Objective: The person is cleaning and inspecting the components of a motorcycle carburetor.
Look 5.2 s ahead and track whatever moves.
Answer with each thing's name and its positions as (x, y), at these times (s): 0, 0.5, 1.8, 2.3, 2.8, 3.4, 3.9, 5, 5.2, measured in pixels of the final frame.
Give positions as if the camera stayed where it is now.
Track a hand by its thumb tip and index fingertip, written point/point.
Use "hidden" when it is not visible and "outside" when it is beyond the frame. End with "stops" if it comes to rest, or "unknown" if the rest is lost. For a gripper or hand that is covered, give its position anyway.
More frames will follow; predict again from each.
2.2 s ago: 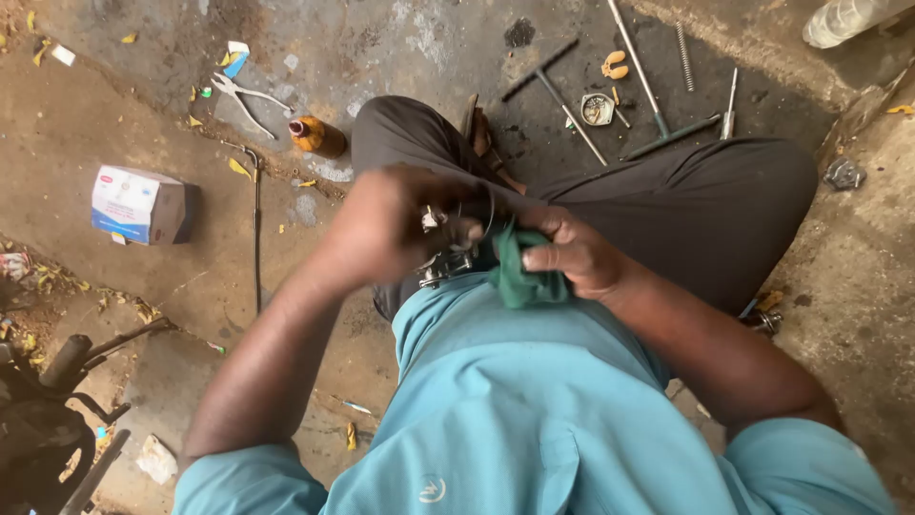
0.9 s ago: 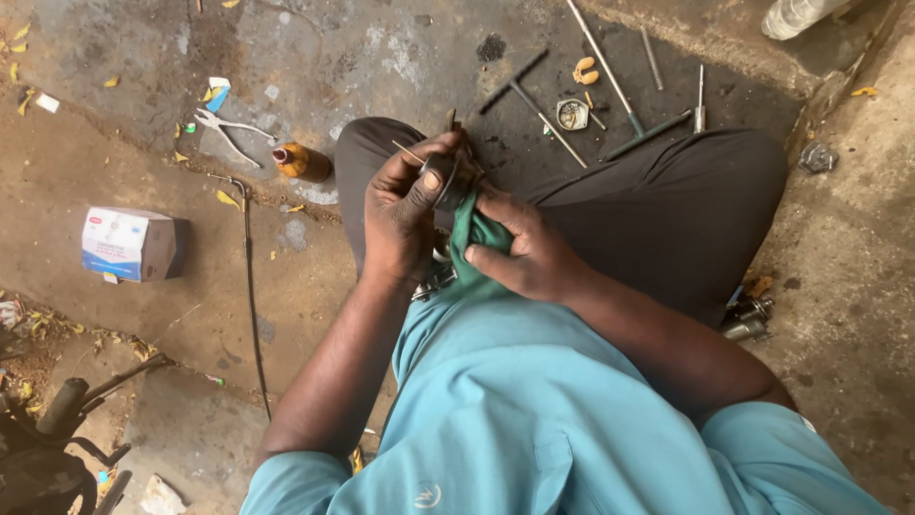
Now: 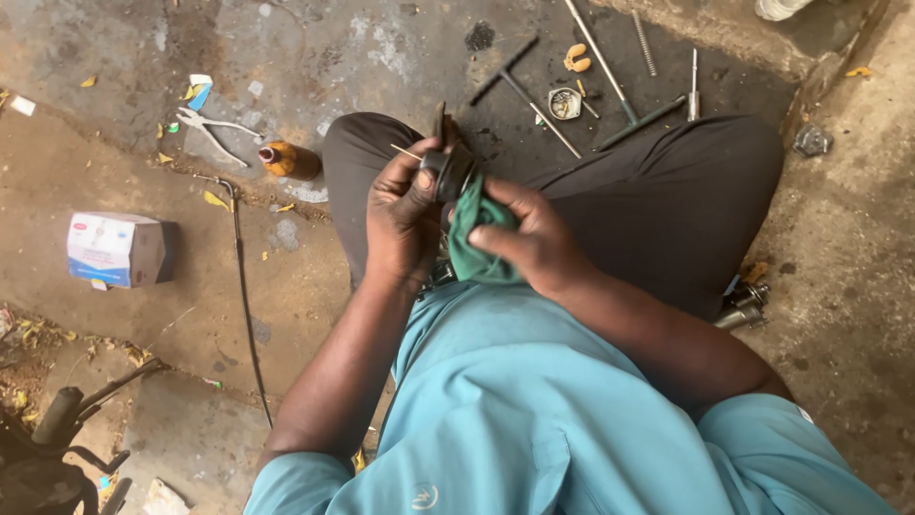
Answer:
green cloth rag: (480, 236) (510, 225) (529, 141) stops
black round carburetor diaphragm slide: (449, 173) (399, 171) (447, 224) (434, 211) (422, 199) (417, 183) (449, 175) (456, 161) (456, 160)
green-handled screwdriver: hidden hidden (728, 347) (728, 347) (728, 347) (789, 334) (853, 321) (453, 225) (455, 223)
left hand: (427, 174)/(433, 146) (383, 173)/(405, 150) (424, 213)/(455, 201) (411, 199)/(440, 188) (408, 194)/(437, 188) (398, 176)/(429, 170) (424, 159)/(454, 147) (432, 145)/(461, 146) (434, 145)/(463, 147)
right hand: (475, 234)/(454, 197) (505, 220)/(494, 180) (773, 129)/(769, 120) (730, 226)/(737, 220) (706, 293)/(726, 294) (718, 333)/(743, 334) (886, 323)/(887, 334) (486, 258)/(501, 216) (484, 255)/(498, 214)

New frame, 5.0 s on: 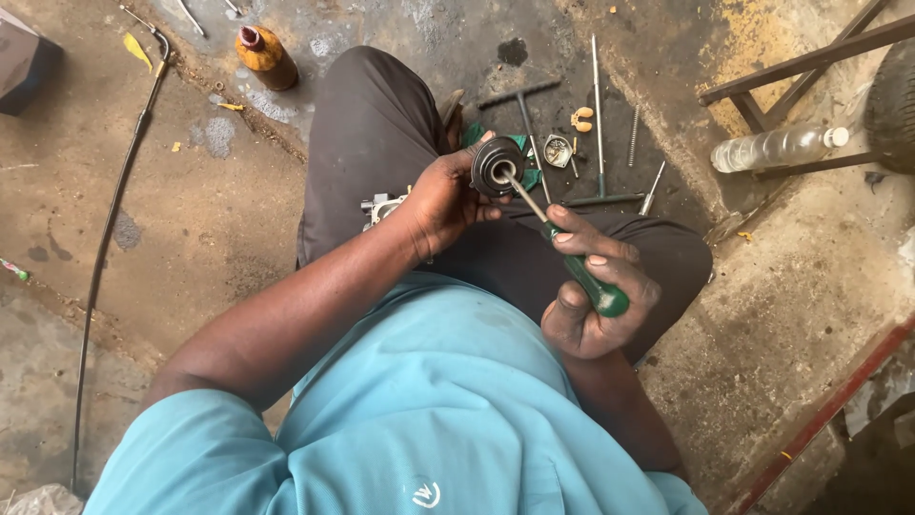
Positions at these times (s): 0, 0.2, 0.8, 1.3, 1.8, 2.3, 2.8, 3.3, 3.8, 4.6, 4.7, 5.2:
black round carburetor diaphragm slide: (497, 167) (499, 168) (494, 154) (540, 198) (533, 187) (482, 149) (497, 166) (466, 141) (471, 142) (460, 164) (456, 161) (499, 193)
green-handled screwdriver: (566, 246) (566, 245) (576, 237) (562, 273) (566, 264) (597, 247) (572, 244) (553, 255) (582, 224) (538, 168) stops
small orange plastic needle retainer: hidden hidden hidden hidden hidden (621, 171) (580, 173) (522, 165) (561, 122) hidden hidden hidden
thin metal jet needle: hidden hidden (468, 121) (460, 122) (452, 123) (443, 124) (460, 140) hidden hidden (433, 136) (427, 131) (488, 157)
left hand: (483, 142)/(509, 157) (487, 144)/(511, 159) (482, 134)/(494, 140) (541, 197)/(552, 171) (532, 187)/(543, 158) (462, 137)/(474, 118) (488, 163)/(496, 149) (447, 132)/(475, 106) (454, 130)/(473, 110) (449, 156)/(449, 122) (446, 151)/(446, 116) (492, 177)/(483, 139)
right hand: (571, 287)/(599, 255) (566, 282)/(596, 251) (588, 258)/(607, 250) (564, 296)/(553, 261) (553, 277)/(564, 239) (574, 259)/(585, 244) (545, 252)/(546, 237) (546, 283)/(553, 235) (573, 253)/(585, 206) (538, 182)/(540, 168) (541, 182)/(543, 167) (538, 137)/(532, 119)

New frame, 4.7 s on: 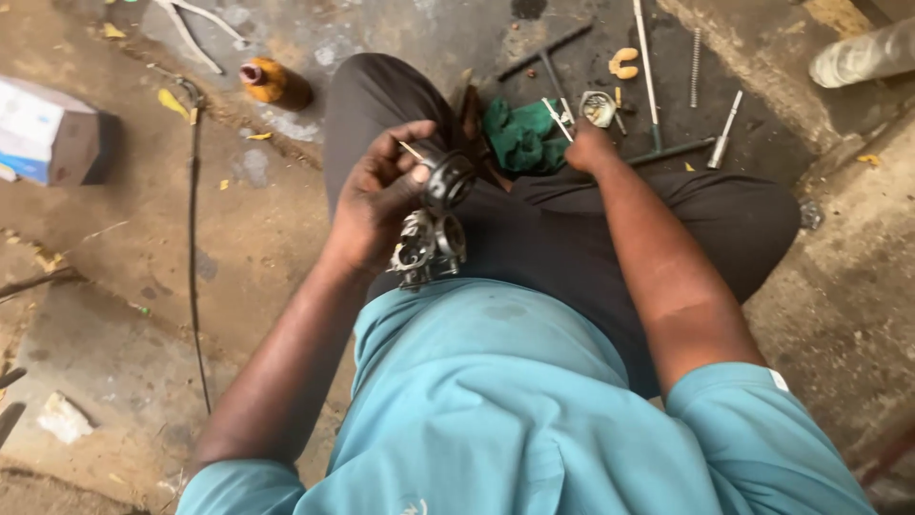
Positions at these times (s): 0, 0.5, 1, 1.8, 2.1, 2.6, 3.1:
black round carburetor diaphragm slide: (446, 176) (498, 203) (487, 185) (505, 204) (497, 177) (382, 134) (287, 200)
green-handled screwdriver: (570, 137) (564, 131) (557, 124) stops
thin metal jet needle: (410, 150) (481, 165) (467, 151) hidden hidden hidden hidden
left hand: (431, 170)/(431, 127) (487, 187)/(473, 144) (478, 160)/(478, 135) (505, 184)/(507, 154) (501, 165)/(502, 142) (376, 117)/(378, 99) (292, 203)/(277, 211)
right hand: (574, 147)/(574, 129) (543, 122)/(535, 101) (531, 201)/(527, 189) (527, 210)/(528, 191) (509, 211)/(508, 195) (460, 273)/(470, 241) (472, 266)/(471, 240)

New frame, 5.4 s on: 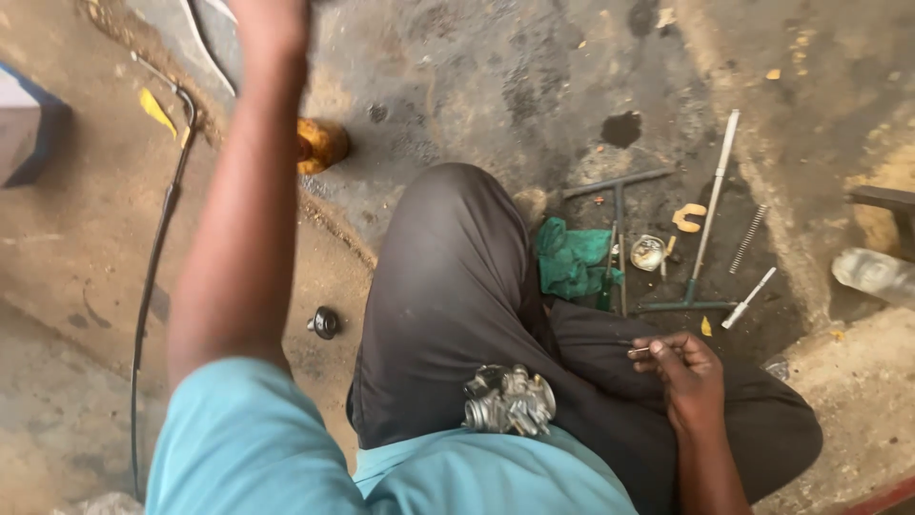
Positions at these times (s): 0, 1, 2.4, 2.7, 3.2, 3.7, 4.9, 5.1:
thin metal jet needle: (639, 349) (640, 451) outside outside outside outside outside outside
small blue and white paper scrap: hidden (628, 435) outside outside outside outside stops
right hand: (657, 343)/(653, 344) (640, 456)/(653, 450) outside outside outside outside outside outside/(678, 514)

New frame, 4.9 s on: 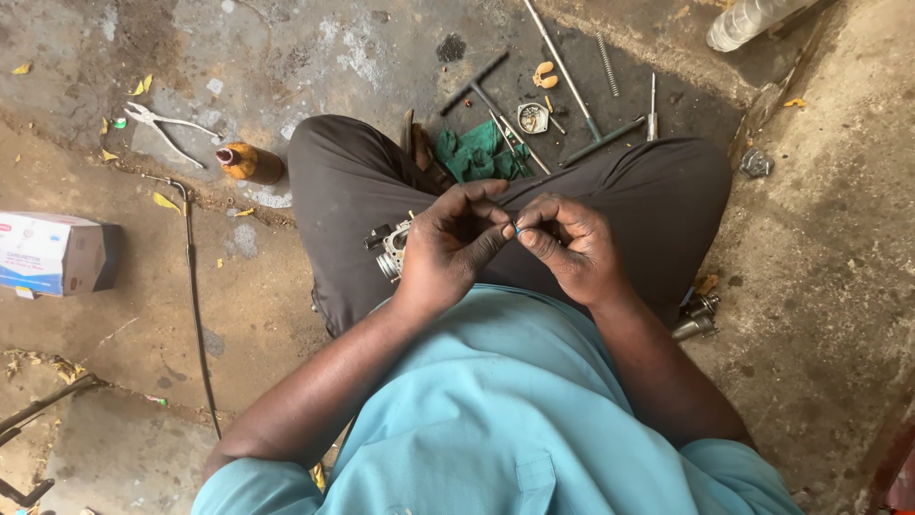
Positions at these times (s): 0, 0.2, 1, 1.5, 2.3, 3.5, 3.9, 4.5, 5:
thin metal jet needle: (515, 227) (516, 225) (505, 228) (508, 216) (499, 207) hidden hidden (499, 232) (496, 226)
small blue and white paper scrap: (515, 229) (516, 225) (509, 219) (505, 216) (488, 205) hidden hidden (499, 234) (496, 228)
left hand: (510, 233)/(502, 184) (508, 233)/(503, 184) (502, 236)/(492, 162) (499, 224)/(492, 171) (481, 209)/(459, 162) (486, 226)/(479, 179) (496, 231)/(491, 189) (489, 239)/(478, 163) (490, 237)/(494, 199)
right hand: (523, 236)/(522, 230) (524, 231)/(522, 225) (509, 232)/(509, 224) (521, 218)/(523, 211) (542, 209)/(538, 196) (506, 230)/(498, 208) (507, 230)/(504, 196) (514, 242)/(519, 213) (506, 241)/(509, 219)

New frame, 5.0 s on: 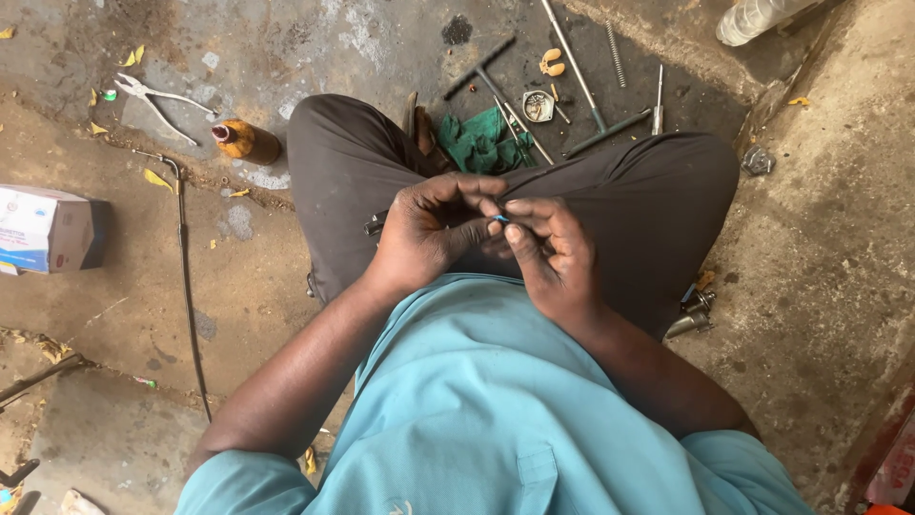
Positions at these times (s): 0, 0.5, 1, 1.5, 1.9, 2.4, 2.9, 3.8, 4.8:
left hand: (495, 229)/(501, 189) (497, 218)/(495, 208) (494, 210)/(491, 202) (493, 214)/(492, 214) (488, 205)/(491, 193) (490, 208)/(491, 202) (483, 228)/(496, 207) (491, 239)/(493, 213) (485, 213)/(491, 197)
right hand: (512, 233)/(515, 211) (506, 219)/(509, 211) (506, 225)/(503, 203) (507, 228)/(503, 229) (509, 227)/(504, 221) (508, 226)/(503, 221) (506, 227)/(499, 227) (505, 226)/(500, 227) (508, 214)/(511, 202)

